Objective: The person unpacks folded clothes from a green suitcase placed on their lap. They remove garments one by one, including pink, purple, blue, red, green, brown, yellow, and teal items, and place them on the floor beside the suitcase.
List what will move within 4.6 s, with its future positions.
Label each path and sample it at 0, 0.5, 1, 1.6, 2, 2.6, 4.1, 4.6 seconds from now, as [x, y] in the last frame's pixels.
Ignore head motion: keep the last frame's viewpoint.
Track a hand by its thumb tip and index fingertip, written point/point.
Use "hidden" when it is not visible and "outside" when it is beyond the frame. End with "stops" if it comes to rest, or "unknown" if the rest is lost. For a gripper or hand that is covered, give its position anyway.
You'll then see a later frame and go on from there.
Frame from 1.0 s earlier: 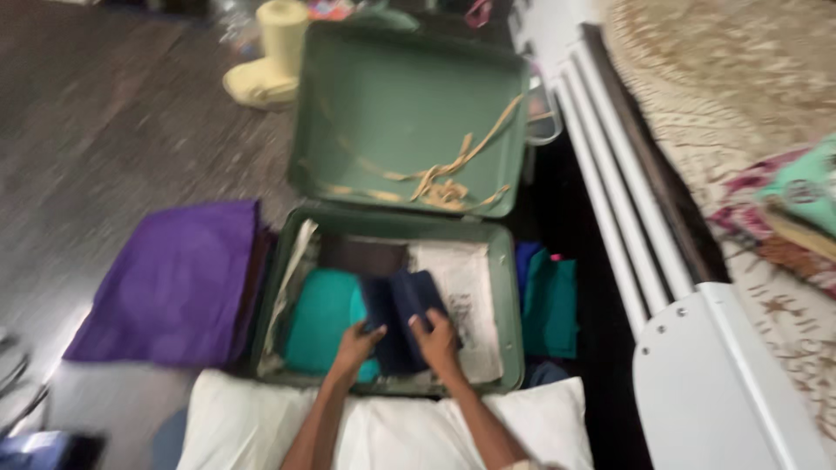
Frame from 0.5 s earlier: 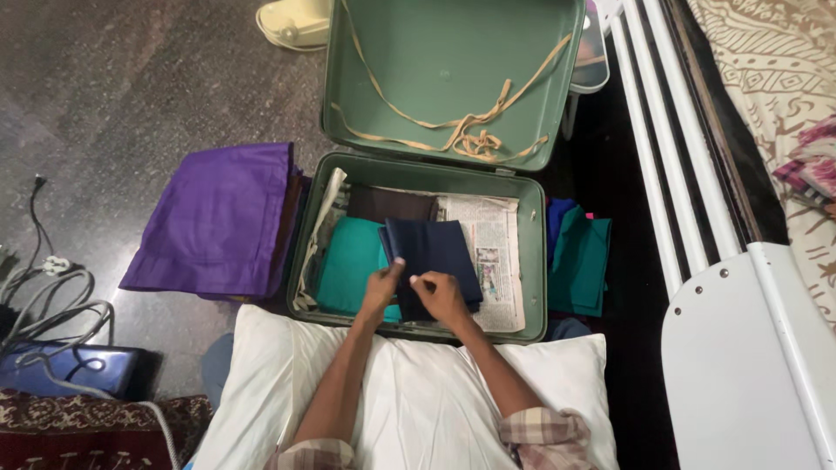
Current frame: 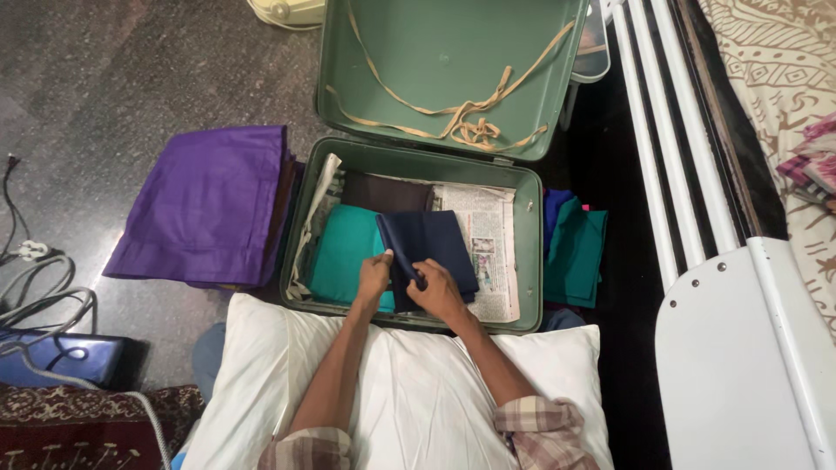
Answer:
folded navy blue cloth: [428, 257] [425, 260] [270, 149] [239, 197] [245, 207] stops
folded bright teal cloth: [347, 256] [347, 256] [347, 256] [347, 256] [347, 256] [347, 256] [427, 220] [448, 242]
left hand: [389, 251]/[392, 255] [404, 262]/[386, 254] [233, 198]/[209, 193] [219, 233]/[164, 232] [361, 253]/[352, 245] [347, 260]/[345, 256] [416, 248]/[414, 230] [455, 293]/[464, 268]
right hand: [412, 281]/[414, 263] [438, 255]/[442, 263] [465, 252]/[457, 258] [451, 264]/[447, 266] [446, 264]/[443, 266] [446, 268]/[443, 268] [462, 246]/[444, 249] [516, 238]/[477, 230]

